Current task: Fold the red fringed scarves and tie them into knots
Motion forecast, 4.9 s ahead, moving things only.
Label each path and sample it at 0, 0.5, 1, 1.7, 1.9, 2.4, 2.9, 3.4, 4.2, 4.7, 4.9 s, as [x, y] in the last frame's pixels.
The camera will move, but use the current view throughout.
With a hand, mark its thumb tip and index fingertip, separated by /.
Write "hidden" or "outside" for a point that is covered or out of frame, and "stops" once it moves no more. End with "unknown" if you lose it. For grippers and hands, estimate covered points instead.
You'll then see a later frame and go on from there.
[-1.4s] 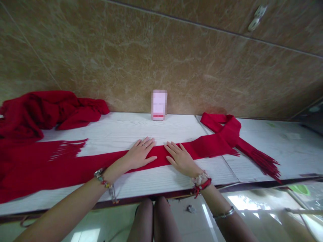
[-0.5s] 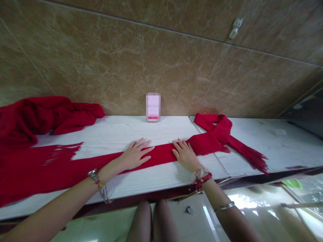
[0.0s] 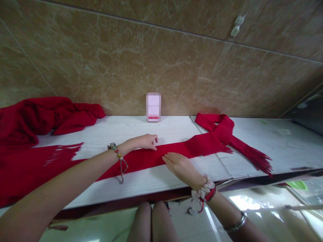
long red fringed scarf: [106, 173] [110, 172] [112, 171] [116, 170] [123, 165] [153, 157] [179, 149] [170, 153] [173, 155] [172, 156] [160, 153]
left hand: [154, 150]/[156, 146] [158, 149]/[155, 150] [158, 146]/[162, 144] [161, 144]/[163, 139] [167, 136]/[169, 132] [202, 115]/[206, 111] [213, 124]/[214, 120] [205, 132]/[201, 131] [199, 137]/[195, 132] [195, 140]/[194, 133] [211, 151]/[207, 133]
right hand: [166, 163]/[162, 160] [161, 158]/[160, 157] [164, 159]/[159, 156] [162, 158]/[157, 154] [168, 153]/[161, 148] [215, 130]/[203, 125] [222, 141]/[218, 127] [219, 143]/[214, 133] [224, 142]/[213, 134] [222, 145]/[212, 139] [222, 141]/[212, 136]

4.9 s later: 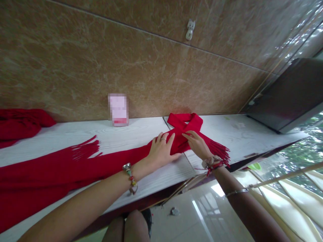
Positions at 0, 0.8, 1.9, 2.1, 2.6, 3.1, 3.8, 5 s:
long red fringed scarf: [114, 163] [114, 163] [112, 161] [111, 161] [109, 160] [105, 160] [112, 164] [111, 163]
left hand: [176, 151]/[173, 133] [166, 151]/[171, 139] [171, 153]/[174, 142] [171, 151]/[176, 141] [171, 141]/[172, 133] [170, 137]/[173, 136] [177, 153]/[178, 141] [163, 146]/[174, 139]
right hand: [188, 140]/[179, 136] [191, 141]/[183, 137] [191, 148]/[183, 144] [195, 143]/[187, 139] [194, 143]/[186, 139] [197, 143]/[188, 139] [183, 140]/[180, 132] [193, 141]/[180, 137]

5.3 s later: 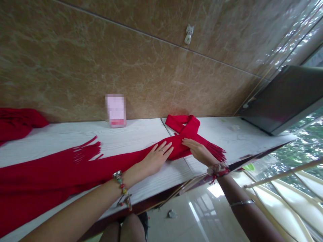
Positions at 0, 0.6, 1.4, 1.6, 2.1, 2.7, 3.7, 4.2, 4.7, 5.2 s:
long red fringed scarf: [108, 167] [109, 168] [109, 168] [109, 168] [109, 168] [109, 168] [103, 163] [101, 164] [100, 165] [98, 166]
left hand: [158, 158]/[172, 149] [175, 154]/[174, 143] [174, 158]/[174, 144] [174, 158]/[174, 144] [167, 163]/[166, 148] [59, 174]/[66, 155] [51, 169]/[68, 148] [43, 167]/[60, 157] [31, 185]/[56, 176] [52, 180]/[70, 163]
right hand: [191, 148]/[180, 144] [181, 138]/[176, 132] [179, 144]/[175, 137] [180, 144]/[176, 137] [179, 144]/[175, 136] [126, 155]/[119, 146] [105, 174]/[99, 163] [113, 163]/[100, 161] [115, 171]/[102, 170] [108, 179]/[98, 172]

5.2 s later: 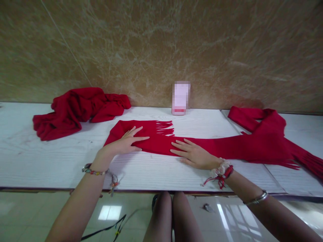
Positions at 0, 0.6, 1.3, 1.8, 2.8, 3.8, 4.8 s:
long red fringed scarf: [166, 146] [170, 146] [184, 146] [181, 144] [182, 140] [176, 144] [182, 145]
left hand: [139, 148]/[148, 139] [159, 155]/[165, 147] [169, 153]/[180, 149] [165, 143]/[176, 140] [163, 139]/[174, 137] [139, 142]/[152, 140] [167, 149]/[168, 148]
right hand: [179, 160]/[169, 151] [182, 150]/[175, 140] [195, 142]/[190, 138] [192, 150]/[180, 144] [191, 143]/[185, 141] [190, 151]/[178, 146] [191, 152]/[182, 150]

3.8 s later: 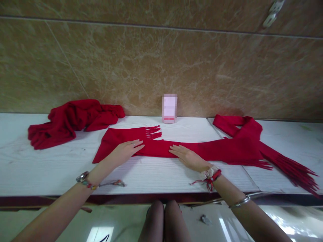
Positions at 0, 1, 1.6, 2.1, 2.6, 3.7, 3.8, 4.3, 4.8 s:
long red fringed scarf: [163, 149] [165, 148] [163, 147] [172, 148] [172, 148] [172, 148] [172, 148] [172, 148] [169, 151]
left hand: [130, 148]/[143, 146] [156, 155]/[158, 153] [149, 155]/[157, 155] [160, 167]/[169, 158] [162, 161]/[168, 159] [196, 155]/[200, 147] [198, 158]/[202, 149] [191, 156]/[194, 147] [173, 147]/[175, 143]
right hand: [178, 156]/[167, 152] [179, 156]/[171, 155] [179, 159]/[172, 161] [176, 153]/[173, 144] [196, 157]/[194, 147] [222, 146]/[218, 137] [224, 146]/[219, 139] [226, 147]/[222, 138] [180, 160]/[176, 158]

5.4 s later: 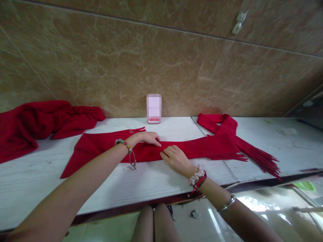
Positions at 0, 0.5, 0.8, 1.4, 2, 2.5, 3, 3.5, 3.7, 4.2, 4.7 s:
long red fringed scarf: [150, 153] [160, 143] [188, 132] [209, 134] [189, 143] [186, 144] [184, 145] [183, 145] [181, 143] stops
left hand: [159, 147]/[155, 146] [174, 133]/[170, 133] [200, 114]/[204, 113] [217, 120]/[221, 118] [204, 156]/[213, 140] [198, 153]/[215, 144] [211, 152]/[212, 143] [207, 149]/[218, 142] [203, 153]/[216, 146] [219, 156]/[217, 143] [215, 158]/[215, 145]
right hand: [163, 157]/[163, 158] [178, 147]/[171, 142] [215, 128]/[205, 118] [242, 134]/[231, 128] [241, 144]/[228, 136] [240, 147]/[228, 138] [242, 149]/[227, 142] [242, 149]/[230, 142] [238, 152]/[227, 146] [225, 139]/[217, 132] [221, 141]/[215, 134]

